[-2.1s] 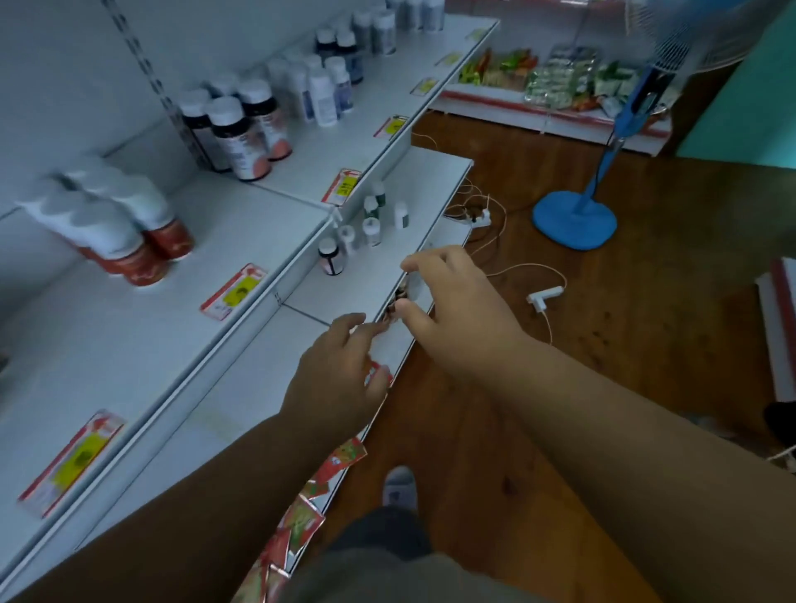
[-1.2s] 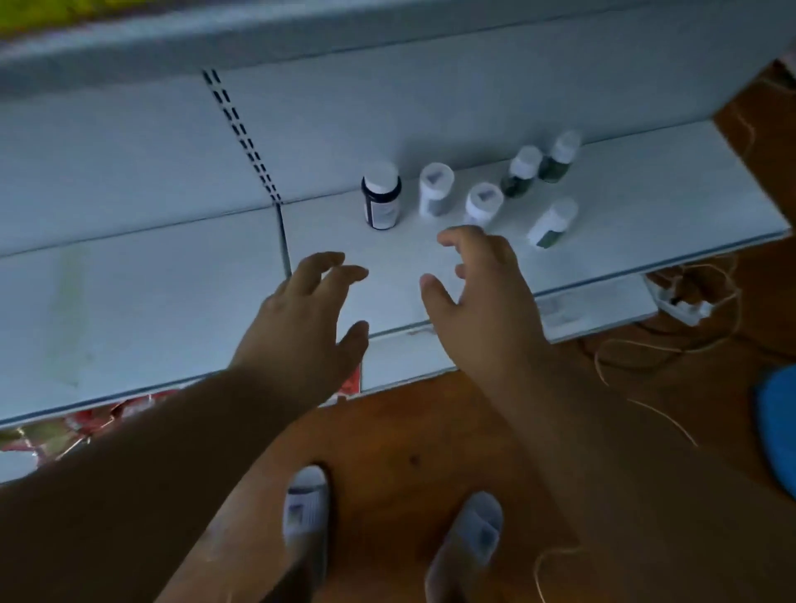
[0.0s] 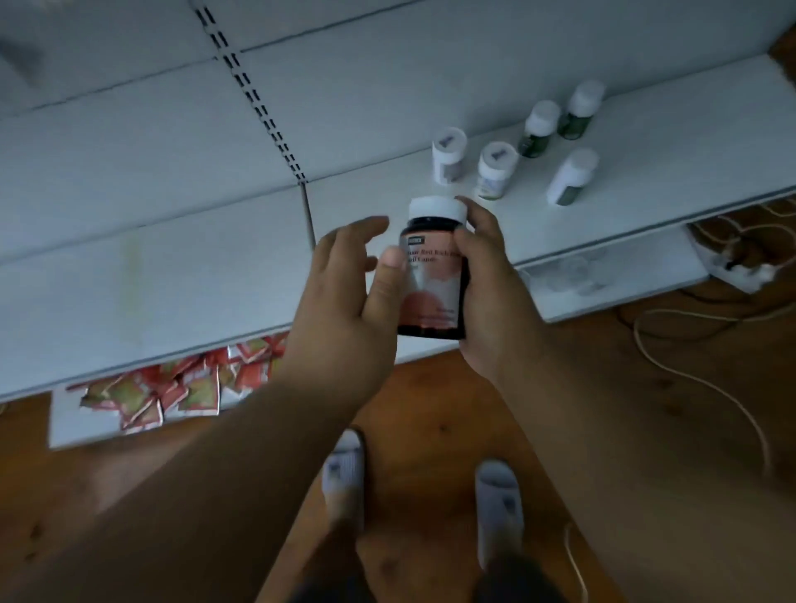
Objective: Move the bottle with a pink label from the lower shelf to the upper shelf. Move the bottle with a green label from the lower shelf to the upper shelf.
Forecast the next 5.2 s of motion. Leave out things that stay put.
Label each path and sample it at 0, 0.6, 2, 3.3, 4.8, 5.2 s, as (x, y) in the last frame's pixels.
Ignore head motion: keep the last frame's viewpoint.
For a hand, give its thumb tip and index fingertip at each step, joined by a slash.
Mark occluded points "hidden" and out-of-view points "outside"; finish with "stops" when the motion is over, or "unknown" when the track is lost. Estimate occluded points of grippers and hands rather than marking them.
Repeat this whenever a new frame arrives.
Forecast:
dark bottle with pink label: (433, 267) hidden outside outside stops
white bottle with green label: (572, 178) hidden hidden hidden (651, 210) outside

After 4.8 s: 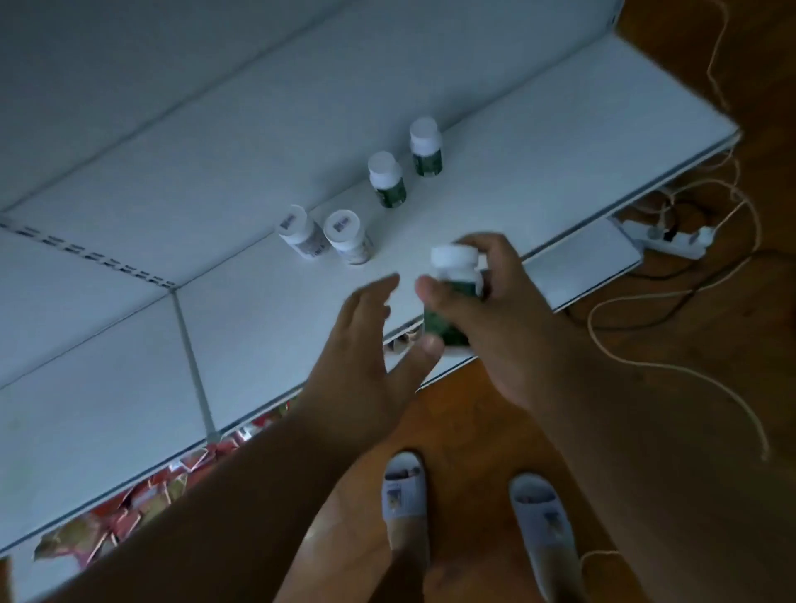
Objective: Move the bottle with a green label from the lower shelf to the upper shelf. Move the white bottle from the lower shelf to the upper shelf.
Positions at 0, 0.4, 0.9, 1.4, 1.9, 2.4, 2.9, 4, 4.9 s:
white bottle with green label: (453, 296) hidden hidden hidden hidden outside outside hidden hidden

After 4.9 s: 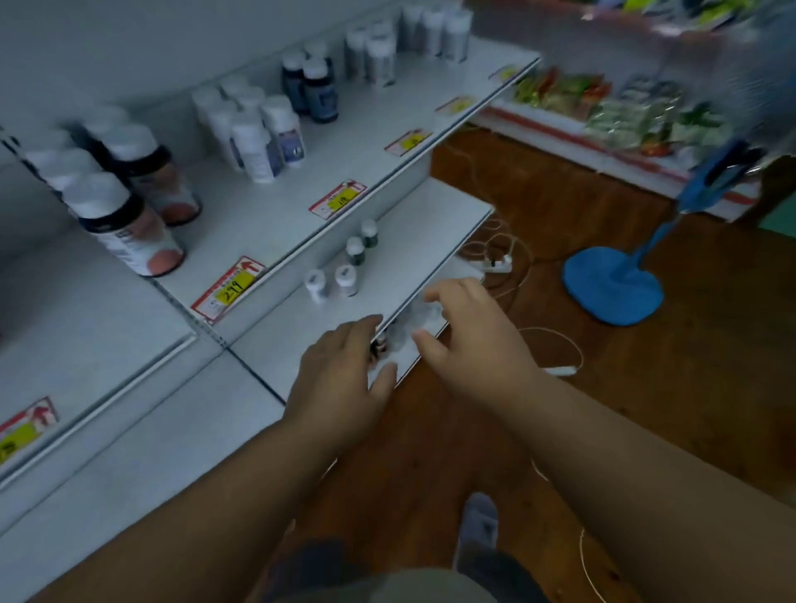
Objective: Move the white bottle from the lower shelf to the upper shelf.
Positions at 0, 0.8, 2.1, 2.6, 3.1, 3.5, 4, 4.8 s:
white bottle with gold-trimmed label: (347, 280) (347, 280) (561, 107) (518, 31) (445, 27) (400, 47) stops
left hand: (395, 360)/(379, 311) (353, 304)/(345, 287) (561, 121)/(516, 126) (532, 38)/(495, 44) (462, 53)/(421, 31) (420, 53)/(390, 11) (431, 63)/(395, 31) (416, 243)/(379, 236)
right hand: (415, 329)/(421, 293) (352, 296)/(364, 279) (575, 35)/(554, 73) outside (445, 11)/outside (406, 39)/(396, 15) (422, 31)/(417, 3) (402, 207)/(387, 198)

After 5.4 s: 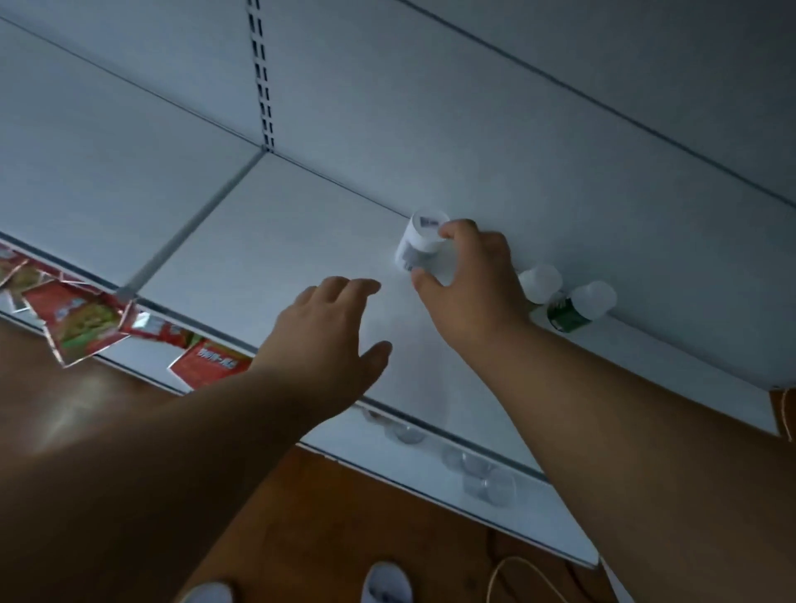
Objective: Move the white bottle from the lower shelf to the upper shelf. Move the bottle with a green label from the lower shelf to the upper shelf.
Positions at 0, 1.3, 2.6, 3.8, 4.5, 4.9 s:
white bottle with green label: (536, 286) (536, 286) (536, 286) (536, 286) (530, 288) (559, 449)

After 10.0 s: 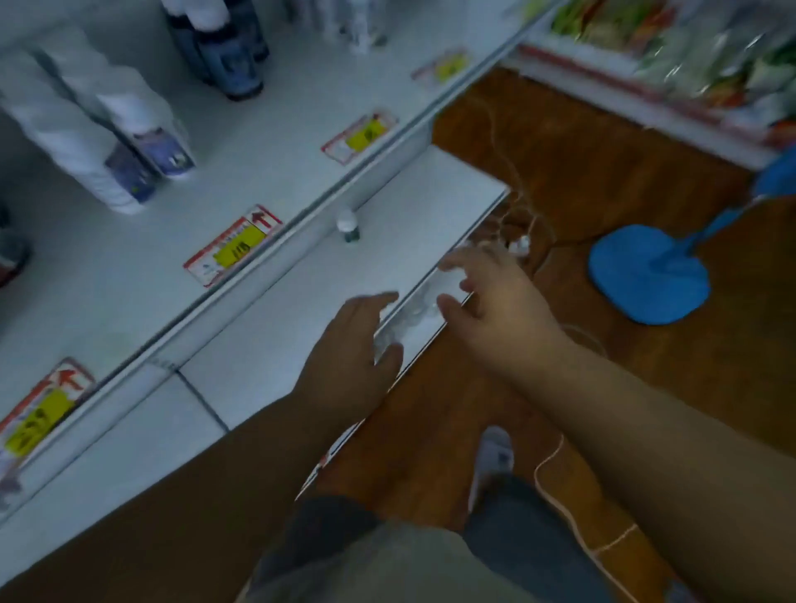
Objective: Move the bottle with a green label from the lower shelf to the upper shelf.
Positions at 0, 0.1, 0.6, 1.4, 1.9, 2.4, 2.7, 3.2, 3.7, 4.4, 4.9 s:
white bottle with green label: (348, 226) (348, 226) (348, 226) (368, 252) (464, 237) (361, 190) hidden hidden hidden hidden hidden
left hand: (405, 340)/(396, 290) (408, 319)/(398, 274) (368, 280)/(361, 254) (358, 244)/(348, 236) (436, 211)/(432, 213) (274, 198)/(279, 174) unknown
right hand: (438, 294)/(436, 261) (438, 282)/(435, 255) (381, 268)/(385, 252) (367, 248)/(374, 235) (476, 204)/(464, 205) (358, 63)/(321, 93) unknown

